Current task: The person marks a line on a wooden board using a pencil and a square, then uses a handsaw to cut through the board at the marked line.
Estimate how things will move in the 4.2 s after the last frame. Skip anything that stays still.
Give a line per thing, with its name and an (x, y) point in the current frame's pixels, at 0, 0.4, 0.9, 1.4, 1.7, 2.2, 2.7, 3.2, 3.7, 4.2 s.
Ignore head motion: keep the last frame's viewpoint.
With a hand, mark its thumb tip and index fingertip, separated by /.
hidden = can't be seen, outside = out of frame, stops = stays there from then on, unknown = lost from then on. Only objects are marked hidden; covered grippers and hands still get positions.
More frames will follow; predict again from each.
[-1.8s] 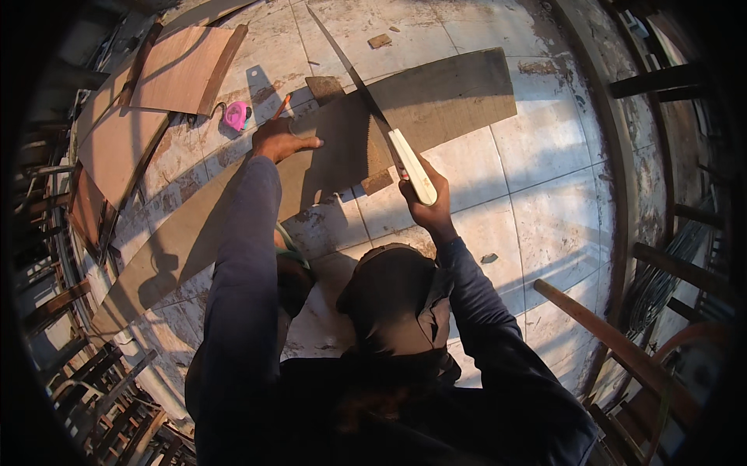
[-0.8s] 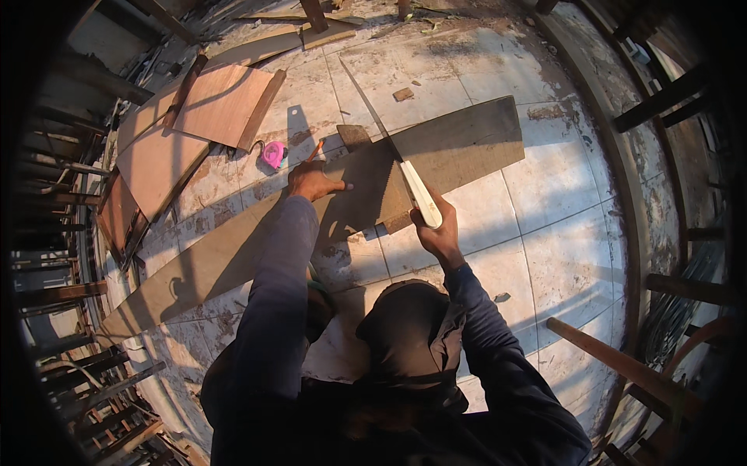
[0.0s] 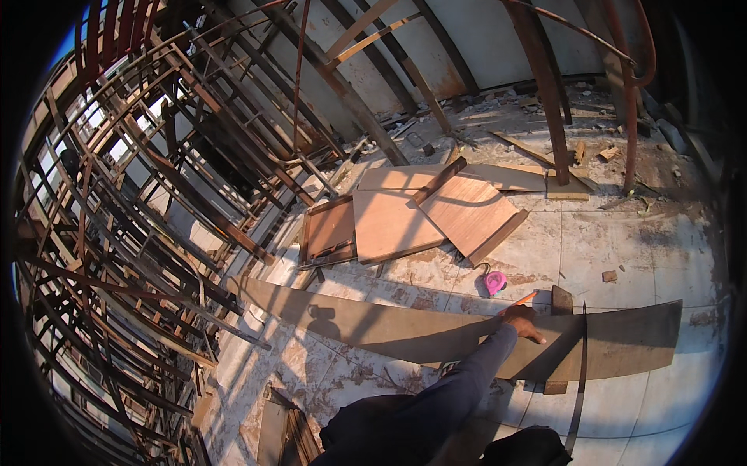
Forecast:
handsaw with white handle: (580, 390) (582, 380) (579, 376) (576, 378) (591, 344) (593, 336) (600, 400) (570, 419) (582, 377) (571, 421)
long grey-brown plywood board: (449, 336) (463, 345) (501, 354) (498, 353) (512, 355) (512, 351) stops
left hand: (543, 344)/(529, 325) (537, 346)/(523, 325) (534, 347)/(522, 323) (533, 343)/(523, 321) (544, 342)/(535, 319) (542, 343)/(532, 316) (542, 341)/(529, 322) (536, 334)/(532, 317) (547, 336)/(543, 320) (549, 341)/(541, 329)
right hand: (565, 464)/(574, 453) (568, 441)/(581, 425) (562, 437)/(581, 415) (562, 439)/(580, 421) (574, 417)/(589, 399) (574, 408)/(590, 388) outside outside (566, 446)/(586, 422) outside

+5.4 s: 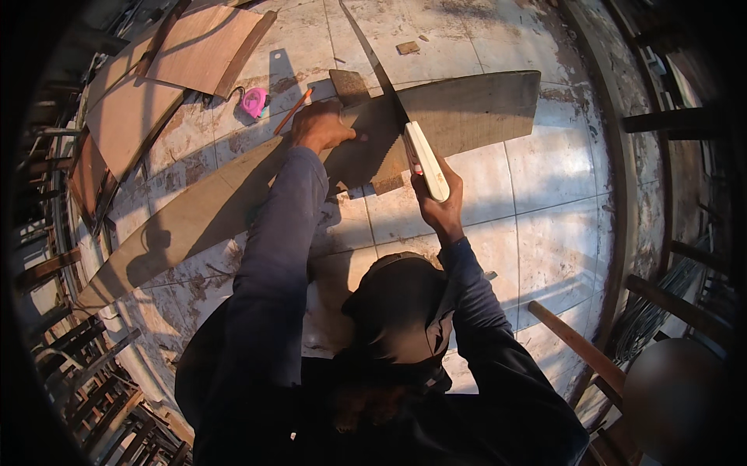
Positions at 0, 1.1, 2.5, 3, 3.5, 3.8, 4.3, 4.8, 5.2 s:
handsaw with white handle: (394, 103) (393, 113) (403, 200) (419, 220) (424, 241) (407, 174) (392, 141) (398, 120) (402, 163)
left hand: (361, 139)/(338, 114) (357, 142)/(337, 113) (341, 139)/(322, 117) (341, 138)/(322, 118) (342, 137)/(321, 116) (348, 137)/(325, 114) (351, 136)/(331, 111) (356, 136)/(335, 108) (350, 138)/(327, 113)
right hand: (422, 189)/(429, 159) (420, 198)/(427, 174) (443, 268)/(450, 246) (452, 292)/(459, 273) (456, 315)/(465, 295) (432, 243)/(440, 222) (420, 210)/(427, 191) (421, 203)/(431, 184) (435, 239)/(441, 219)

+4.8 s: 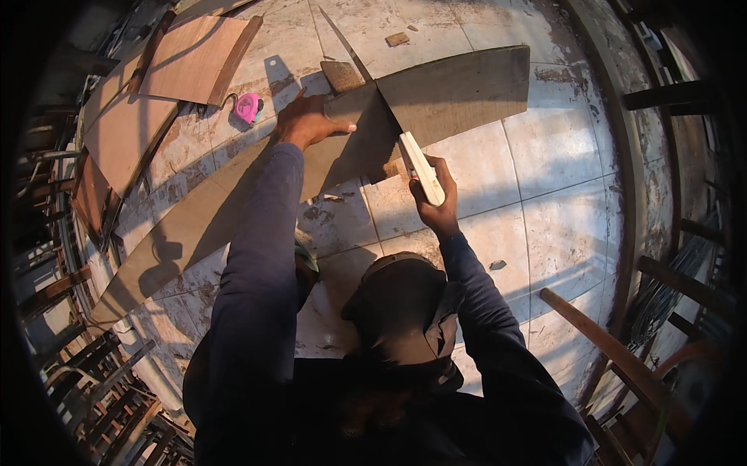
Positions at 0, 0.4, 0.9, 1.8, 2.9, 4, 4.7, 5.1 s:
handsaw with white handle: (389, 114) (398, 157) (406, 180) (438, 238) (402, 166) (417, 210) (432, 243) (423, 222)
long grey-brown plywood board: (306, 161) (303, 164) (301, 168) (291, 165) (302, 167) (305, 171) (296, 168) (298, 169)
left hand: (348, 134)/(325, 107) (342, 136)/(317, 113) (338, 140)/(308, 115) (330, 130)/(310, 112) (345, 138)/(322, 116) (342, 135)/(317, 115) stops
right hand: (420, 197)/(428, 177) (437, 234)/(443, 212) (442, 254)/(448, 235) (479, 325)/(484, 303) (431, 241)/(437, 221) (449, 280)/(457, 261) (464, 311)/(470, 292) (454, 299)/(463, 277)

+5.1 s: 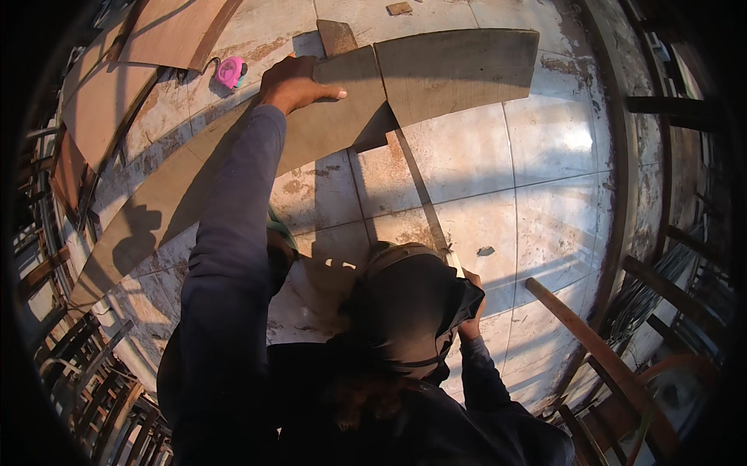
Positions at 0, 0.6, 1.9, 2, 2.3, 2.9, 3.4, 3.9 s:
handsaw with white handle: (425, 198) (452, 188) (514, 232) (514, 234) (500, 234) (535, 232) (440, 163) (437, 149)
long grey-brown plywood board: (294, 128) (216, 165) (297, 143) (297, 144) (275, 139) (288, 139) (285, 132) (287, 132)
left hand: (343, 94)/(322, 73) (342, 91)/(317, 65) (302, 96)/(284, 99) (303, 103)/(284, 108) (302, 84)/(275, 96) (324, 111)/(317, 104) (322, 110)/(308, 79) (342, 80)/(324, 77)
right hand: (450, 284)/(462, 261) (461, 255)/(477, 233) (500, 318)/(514, 301) (500, 322)/(515, 304) (477, 318)/(495, 302) (502, 317)/(516, 308) (457, 256)/(476, 228) (458, 243)/(472, 215)

